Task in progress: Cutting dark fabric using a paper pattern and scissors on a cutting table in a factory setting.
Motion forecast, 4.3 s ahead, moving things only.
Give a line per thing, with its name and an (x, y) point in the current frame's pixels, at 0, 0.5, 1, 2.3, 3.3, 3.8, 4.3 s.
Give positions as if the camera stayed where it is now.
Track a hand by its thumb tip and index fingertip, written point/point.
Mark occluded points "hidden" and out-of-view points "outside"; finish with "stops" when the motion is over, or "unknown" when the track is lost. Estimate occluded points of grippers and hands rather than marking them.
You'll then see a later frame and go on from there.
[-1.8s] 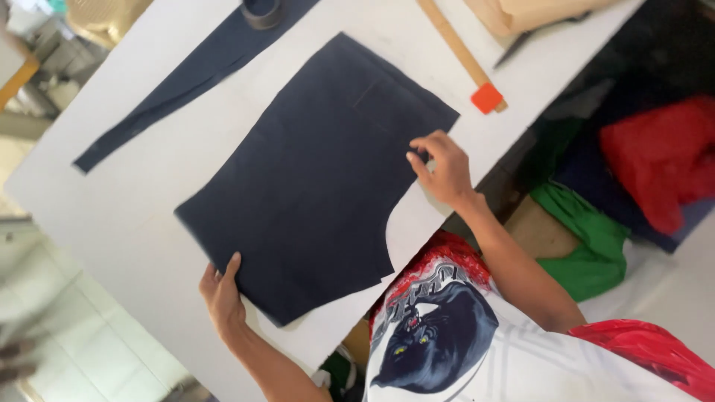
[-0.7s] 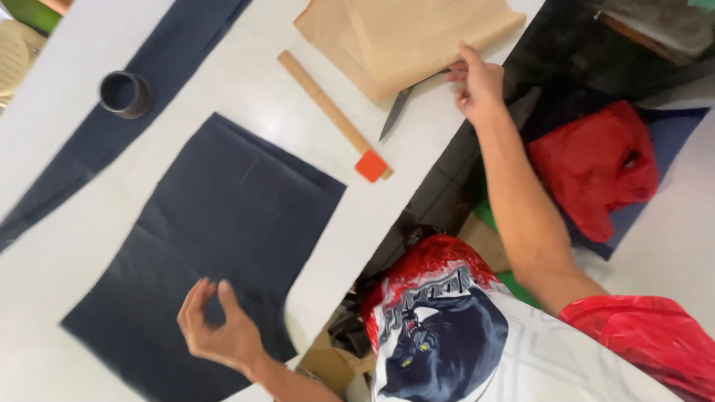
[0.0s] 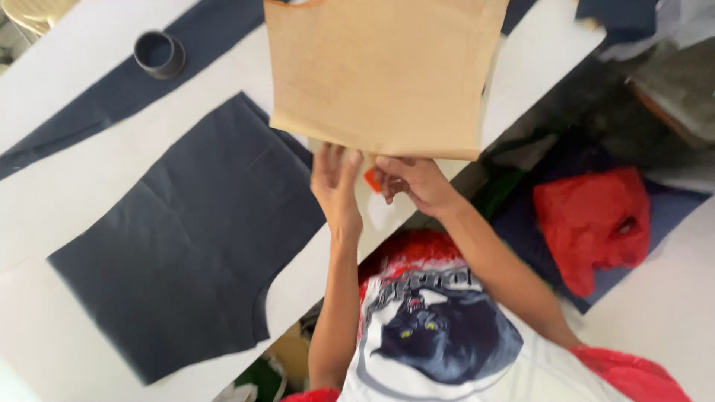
brown paper pattern: (380, 73) (340, 80) (359, 55) (343, 46) (331, 69) (340, 27) (322, 62)
left hand: (359, 152)/(331, 131) (293, 149)/(272, 162) (265, 218)/(262, 229) outside (309, 103)/(286, 109) outside (333, 37)/(299, 53)
right hand: (379, 162)/(373, 171) (369, 181)/(377, 150) (357, 200)/(311, 143) outside (324, 63)/(303, 62) outside (357, 9)/outside

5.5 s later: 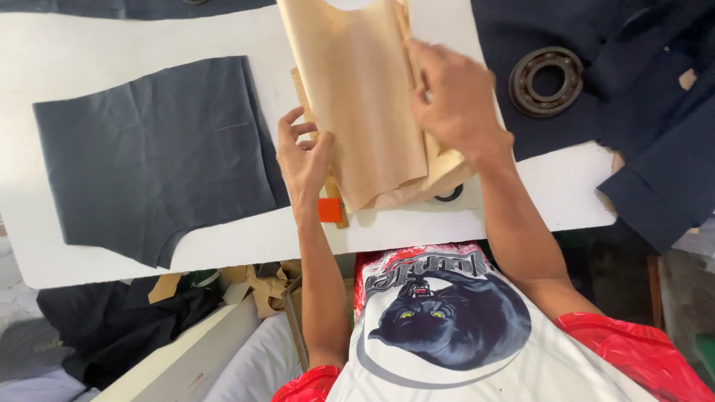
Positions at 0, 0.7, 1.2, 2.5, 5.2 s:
brown paper pattern: (369, 106) (358, 103) (409, 86) (434, 83) (430, 71)
left hand: (325, 135)/(305, 111) (345, 135)/(320, 114) (408, 122)/(399, 88) (409, 105)/(388, 68) (450, 111)/(431, 70)
right hand: (425, 90)/(405, 44) (373, 123)/(377, 89) (448, 82)/(443, 81) (480, 124)/(488, 103) unknown

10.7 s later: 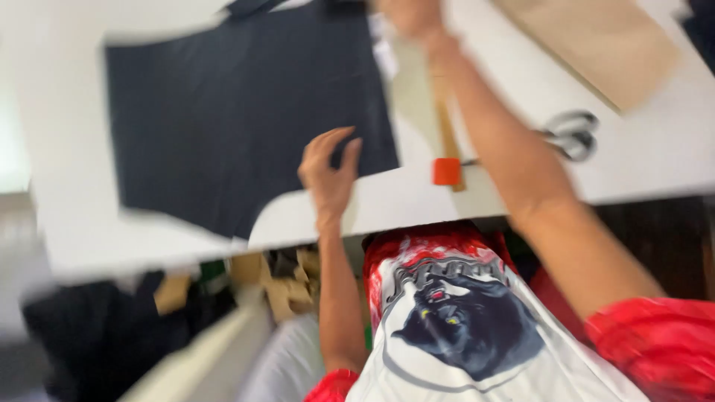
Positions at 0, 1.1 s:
dark cut trouser panel: (246, 117) (180, 149)
left hand: (350, 141)/(343, 130) (279, 119)/(290, 124)

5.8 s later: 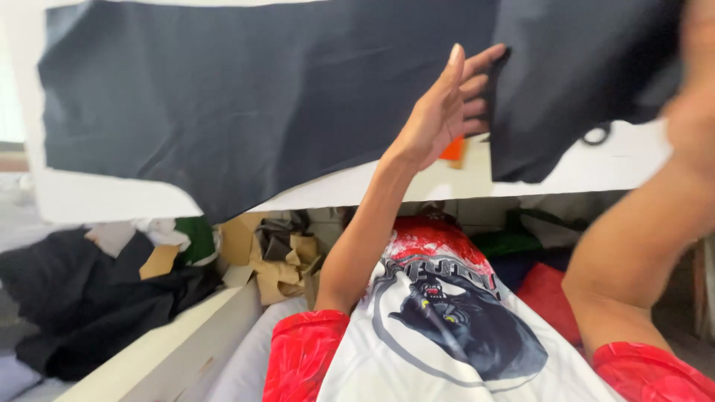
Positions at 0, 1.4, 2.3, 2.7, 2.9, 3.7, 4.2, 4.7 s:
loose dark fabric piece: hidden (340, 62) (371, 32) (285, 70) (338, 70) (418, 110) (444, 92) (423, 90)
left hand: (460, 51)/(508, 50) (408, 96)/(409, 69) (296, 99)/(294, 71) outside (493, 8)/(506, 3) (333, 115)/(306, 123) (310, 82)/(299, 83) (314, 120)/(296, 118)

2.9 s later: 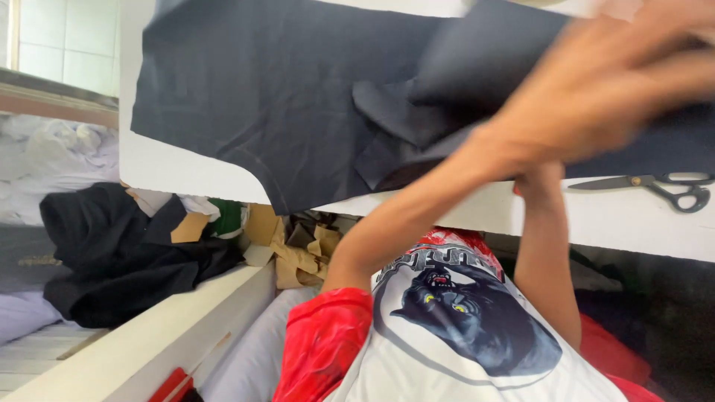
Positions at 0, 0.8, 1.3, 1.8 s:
loose dark fabric piece: (458, 95) (511, 142) (549, 131) (524, 125)
left hand: (687, 80)/(698, 76) (424, 131)/(393, 133) (421, 100)/(406, 97) (403, 133)/(383, 127)
right hand: (523, 104)/(509, 104) (550, 141)/(581, 100) (647, 79)/(695, 88) (566, 118)/(577, 107)

